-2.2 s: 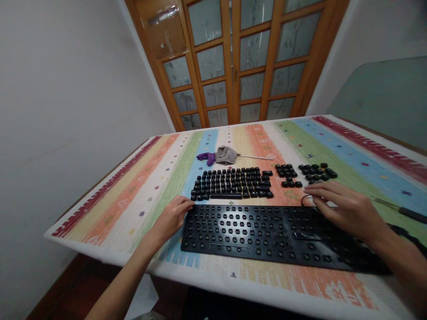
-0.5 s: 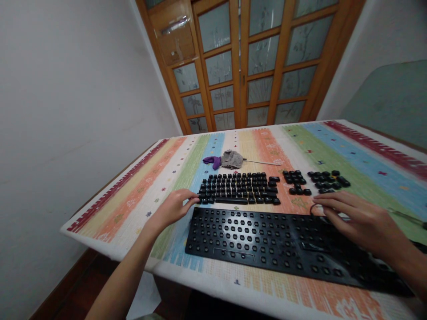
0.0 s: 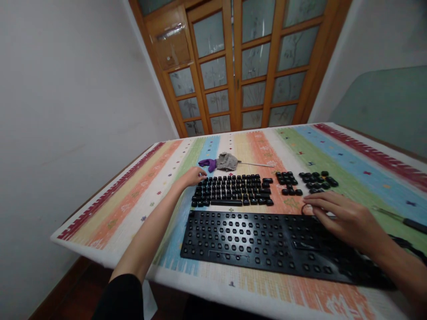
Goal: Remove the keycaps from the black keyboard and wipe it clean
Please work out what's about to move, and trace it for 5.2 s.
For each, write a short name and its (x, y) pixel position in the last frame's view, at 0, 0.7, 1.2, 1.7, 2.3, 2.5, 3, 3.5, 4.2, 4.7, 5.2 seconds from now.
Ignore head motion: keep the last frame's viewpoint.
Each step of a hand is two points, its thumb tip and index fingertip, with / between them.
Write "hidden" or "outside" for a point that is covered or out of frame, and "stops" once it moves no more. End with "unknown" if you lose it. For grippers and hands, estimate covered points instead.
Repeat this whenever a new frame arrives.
black keycap: (206, 178) (204, 177) (201, 211) stops
black keycap: (210, 179) (210, 179) (210, 179) (210, 179) (210, 179) (210, 179) (210, 179) (210, 177) (209, 197) (207, 213) (207, 212)
left hand: (205, 178)/(207, 179) (204, 177)/(205, 177) (200, 214)/(203, 213) (200, 214)/(202, 216) (198, 213)/(200, 219) (198, 214)/(201, 219) (207, 181)/(209, 181) (210, 178)/(212, 179) (208, 199)/(211, 197) (207, 215)/(209, 214) (207, 214)/(209, 215)

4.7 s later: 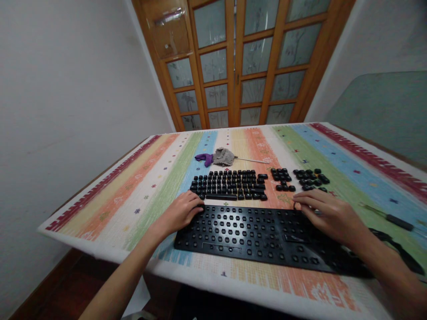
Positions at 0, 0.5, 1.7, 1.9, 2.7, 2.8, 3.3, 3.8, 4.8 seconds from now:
black keycap: (211, 173) (211, 173) (211, 173) (211, 173) (211, 170) (210, 167) (208, 206) stops
left hand: (201, 208)/(204, 208) (201, 208)/(203, 208) (205, 188)/(204, 191) (206, 172)/(208, 173) (212, 170)/(212, 172) (211, 170)/(211, 170) (209, 209)/(211, 207) (209, 208)/(211, 208) (209, 208)/(210, 212)

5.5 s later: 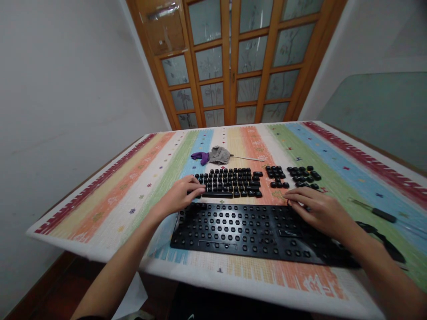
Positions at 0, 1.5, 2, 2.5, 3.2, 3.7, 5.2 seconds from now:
black keycap: (212, 172) (210, 181) (209, 206) (209, 206) hidden hidden hidden
black keycap: (217, 171) (217, 171) (217, 171) (217, 171) (217, 170) (217, 170) (218, 205)
left hand: (204, 190)/(207, 191) (211, 185)/(211, 185) (210, 208)/(211, 207) (211, 209)/(211, 207) (211, 208)/(209, 208) (211, 208)/(207, 211) (217, 208)/(217, 206)
right hand: (292, 201)/(283, 200) (293, 200)/(285, 200) (280, 194)/(269, 193) (225, 172)/(222, 173) (219, 169)/(216, 169) (219, 170)/(215, 171) (222, 209)/(217, 205)

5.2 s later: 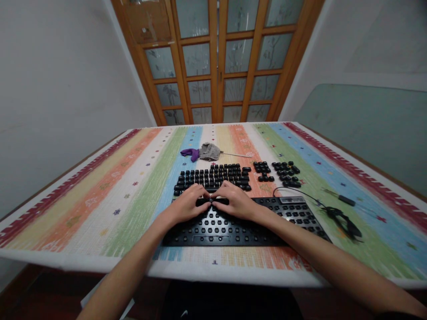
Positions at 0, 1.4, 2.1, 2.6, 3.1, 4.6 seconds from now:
black keycap: (212, 167) (212, 167) (212, 165) (212, 162) (215, 191) (217, 200)
left hand: (210, 203)/(210, 201) (209, 177)/(209, 177) (211, 167)/(212, 167) (210, 164)/(210, 163) (214, 194)/(212, 189) (216, 203)/(217, 201)
right hand: (214, 203)/(210, 200) (225, 194)/(220, 193) (238, 189)/(231, 190) (237, 190)/(231, 191) (223, 195)/(218, 189) (218, 204)/(213, 201)

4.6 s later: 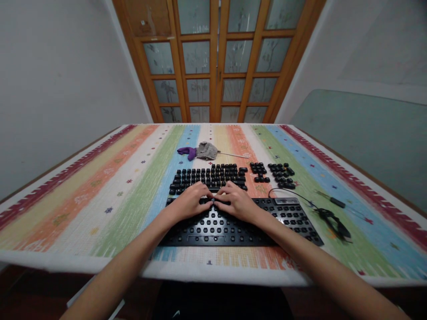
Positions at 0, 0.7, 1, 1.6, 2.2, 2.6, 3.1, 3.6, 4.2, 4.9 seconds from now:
black keycap: (213, 166) (213, 166) (213, 166) (212, 164) (212, 160) (217, 178) (220, 194) (219, 199) stops
left hand: (212, 203)/(213, 201) (214, 189)/(213, 190) (213, 167)/(214, 167) (212, 167)/(212, 166) (210, 161)/(210, 161) (216, 182)/(217, 181) (218, 196)/(219, 194) (217, 202)/(218, 201) (217, 203)/(218, 201) (219, 197)/(218, 198)
right hand: (214, 204)/(210, 201) (220, 200)/(216, 198) (227, 196)/(222, 197) (229, 197)/(225, 199) (232, 194)/(227, 194) (227, 188)/(224, 180) (223, 196)/(220, 194) (221, 203)/(217, 200) (220, 203)/(217, 202) (223, 201)/(218, 198)

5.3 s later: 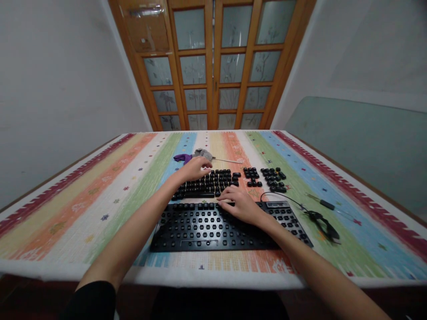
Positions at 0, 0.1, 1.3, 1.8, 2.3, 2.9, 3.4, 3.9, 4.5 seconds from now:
black keycap: (213, 172) (213, 172) (214, 175) (218, 194) (218, 203) (219, 205) (218, 205) (218, 204) hidden
left hand: (210, 171)/(211, 171) (211, 171)/(213, 171) (214, 178)/(213, 179) (217, 196)/(216, 196) (216, 206)/(216, 204) (216, 207)/(216, 205) (216, 207)/(216, 206) (216, 208)/(216, 206) (217, 204)/(217, 204)
right hand: (220, 202)/(216, 204) (222, 201)/(218, 204) (224, 193)/(221, 183) (220, 199)/(217, 196) (220, 207)/(216, 204) (221, 208)/(216, 205) (219, 208)/(215, 206) (219, 208)/(217, 209) (220, 204)/(215, 202)

